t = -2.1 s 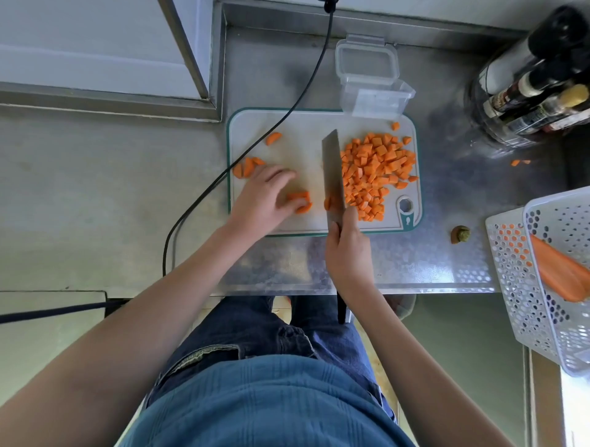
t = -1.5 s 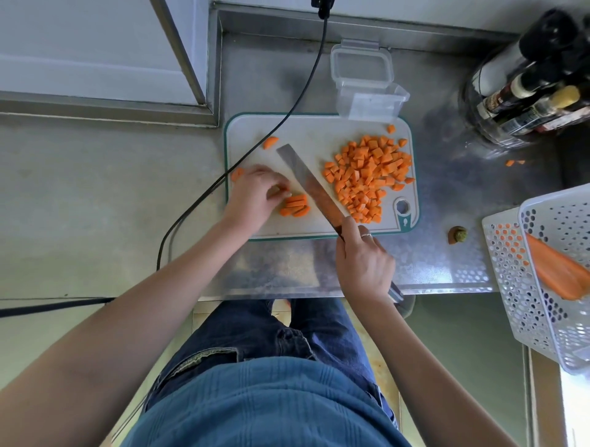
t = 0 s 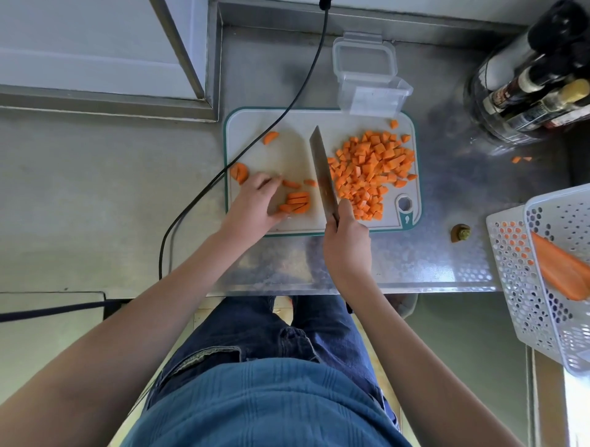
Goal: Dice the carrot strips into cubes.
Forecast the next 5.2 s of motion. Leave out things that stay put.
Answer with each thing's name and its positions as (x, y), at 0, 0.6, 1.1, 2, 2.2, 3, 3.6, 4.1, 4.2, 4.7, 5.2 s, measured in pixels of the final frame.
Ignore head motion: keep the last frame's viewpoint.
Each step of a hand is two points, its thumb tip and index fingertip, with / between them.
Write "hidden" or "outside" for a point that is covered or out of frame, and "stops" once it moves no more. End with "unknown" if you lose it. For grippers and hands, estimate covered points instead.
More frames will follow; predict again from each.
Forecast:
cleaver with black handle: (326, 189) (327, 186) (317, 184) (310, 178) (323, 179) (300, 173) (310, 178) (302, 178) (299, 181) (302, 182) (303, 196)
left hand: (286, 213)/(278, 173) (305, 217)/(287, 169) (299, 212)/(291, 179) (299, 210)/(292, 186) (299, 212)/(287, 179) (294, 206)/(290, 189) (288, 206)/(283, 190) (288, 202)/(287, 195) (287, 204)/(287, 195) (292, 199)/(290, 193) (244, 186)/(242, 176)
right hand: (335, 215)/(334, 217) (333, 211)/(334, 216) (321, 208)/(325, 215) (314, 208)/(318, 210) (324, 210)/(327, 215) (310, 212)/(309, 214) (313, 204)/(315, 211) (303, 207)/(310, 198) (303, 212)/(309, 204) (308, 206)/(313, 204) (306, 222)/(313, 229)

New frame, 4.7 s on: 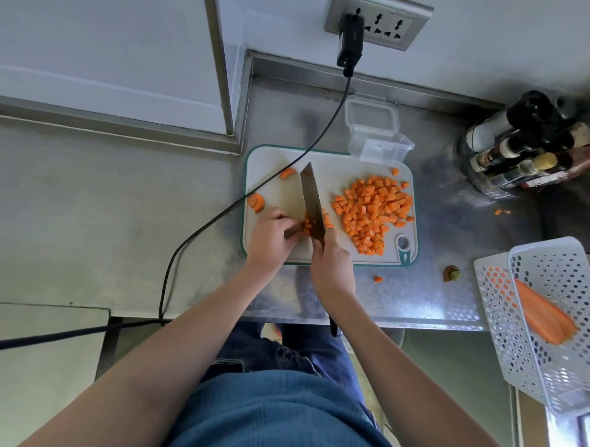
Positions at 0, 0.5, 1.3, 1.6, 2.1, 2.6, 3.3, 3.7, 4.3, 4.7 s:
cleaver with black handle: (314, 216) (315, 229) (349, 223) (347, 220) (345, 226) (343, 229) (331, 229) (330, 231) (321, 230) (329, 225)
half-round carrot pieces: (255, 201) (256, 202) (275, 214) (276, 213) (276, 213) (276, 213) (279, 213) (288, 220) (304, 240) (306, 240)
curved carrot strip: (287, 172) (287, 172) (287, 172) (287, 172) (288, 170) (283, 174) (275, 178) stops
left hand: (303, 230)/(301, 225) (260, 215)/(260, 206) (268, 221)/(272, 209) (263, 203)/(265, 197) (284, 192)/(297, 170) (270, 182)/(278, 168) (279, 222)/(282, 209) (292, 229)/(291, 210) (307, 245)/(301, 237) (310, 244)/(301, 238)
right hand: (319, 238)/(322, 237) (316, 253)/(322, 260) (352, 245)/(357, 253) (350, 243)/(354, 250) (350, 248)/(354, 257) (348, 251)/(352, 258) (335, 252)/(338, 256) (335, 254)/(337, 256) (325, 255)/(327, 258) (333, 253)/(334, 249)

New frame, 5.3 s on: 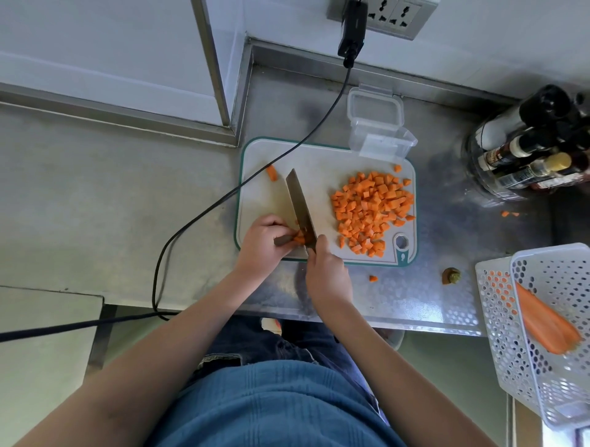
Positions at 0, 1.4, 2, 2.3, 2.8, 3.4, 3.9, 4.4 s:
cleaver with black handle: (304, 221) (328, 222) (332, 223) (337, 221) (328, 223) (334, 225) (328, 226) (308, 226)
half-round carrot pieces: (299, 238) (307, 233) (321, 237) (323, 238) (321, 237) hidden hidden hidden
curved carrot strip: (271, 172) (271, 172) (271, 172) (271, 172) (271, 172) (271, 170) (292, 197) (287, 224)
left hand: (299, 243)/(295, 236) (303, 240)/(300, 234) (312, 240)/(315, 234) (316, 240)/(316, 236) (315, 240)/(315, 238) (269, 193)/(280, 182) (289, 204)/(288, 197) (284, 228)/(284, 221)
right hand: (315, 255)/(315, 251) (334, 248)/(335, 248) (334, 249)/(336, 250) (337, 247)/(339, 253) (332, 250)/(335, 247) (335, 251)/(337, 253) (329, 254)/(333, 249) (309, 251)/(311, 258)

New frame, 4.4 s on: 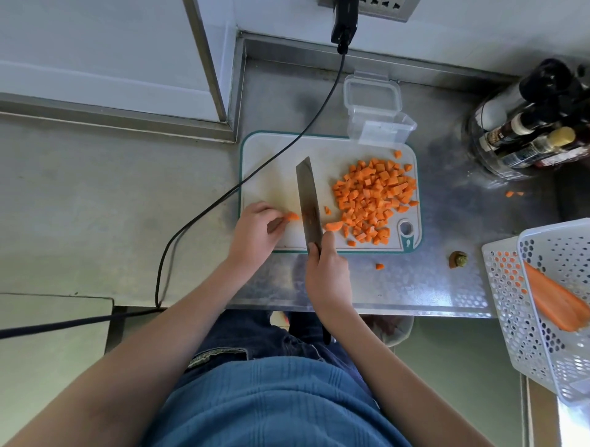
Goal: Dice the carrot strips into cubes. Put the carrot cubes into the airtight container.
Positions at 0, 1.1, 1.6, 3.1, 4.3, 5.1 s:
cleaver with black handle: (311, 217) (297, 222) (298, 228) (384, 226) (393, 233) (411, 234)
left hand: (287, 221)/(287, 213) (281, 225)/(279, 224) (267, 225)/(266, 217) (371, 231)/(371, 224) (377, 202)/(369, 209) (369, 130)/(371, 123)
right hand: (313, 242)/(316, 249) (315, 260)/(310, 254) (308, 259)/(311, 258) (410, 266)/(418, 230) (424, 269)/(427, 235) (446, 253)/(442, 244)

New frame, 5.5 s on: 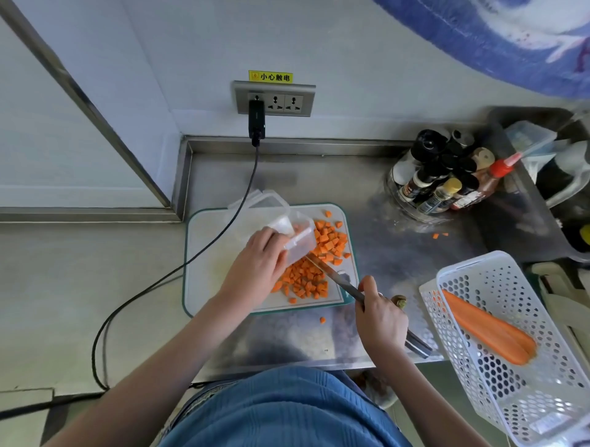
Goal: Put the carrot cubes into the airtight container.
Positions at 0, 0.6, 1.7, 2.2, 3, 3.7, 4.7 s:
cleaver with black handle: (339, 280) (344, 272) (364, 235) (367, 239) (355, 242) (344, 250) (317, 244)
clear plastic container with hinged lid: (284, 232) (241, 254) (202, 263) (206, 247) stops
pile of diced carrot: (313, 259) (313, 259) (313, 259) (313, 259) (309, 246) (313, 243) (281, 244)
left hand: (283, 249)/(283, 245) (242, 292)/(245, 286) (228, 289)/(224, 262) (237, 276)/(226, 246) (328, 301)/(312, 252) (325, 237)/(299, 216) (313, 223)/(303, 204)
right hand: (364, 295)/(366, 290) (370, 293)/(371, 291) (373, 240)/(368, 254) (377, 244)/(372, 258) (363, 246)/(359, 258) (349, 253)/(347, 266) (322, 255)/(315, 273)

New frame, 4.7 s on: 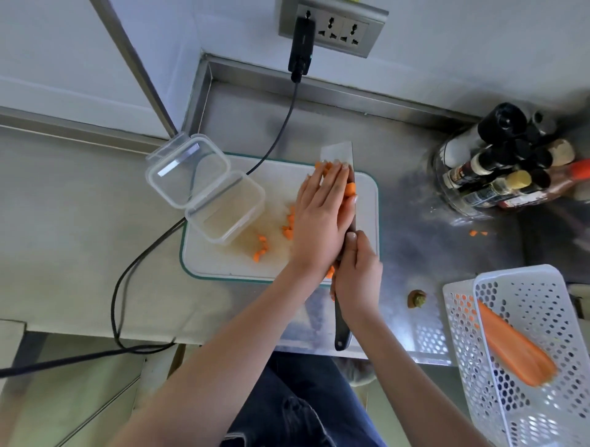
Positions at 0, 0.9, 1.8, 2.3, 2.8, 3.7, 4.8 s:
cleaver with black handle: (348, 219) (258, 233) (244, 193) (307, 207) (319, 218) (358, 228) (390, 245)
pile of diced carrot: (318, 214) (253, 218) (253, 218) (253, 218) (253, 218) (309, 232) (314, 232)
handful of carrot cubes: (334, 184) (243, 201) (225, 216) stops
left hand: (349, 194)/(342, 167) (241, 201)/(239, 201) (203, 191)/(209, 178) (137, 254)/(143, 231) (187, 285)/(192, 275) (276, 243)/(284, 225) (280, 257)/(266, 260)
right hand: (351, 233)/(339, 252) (266, 244)/(249, 256) (255, 209)/(252, 229) (318, 218)/(304, 230) (331, 229)/(317, 246) (368, 239)/(354, 254) (405, 252)/(388, 268)

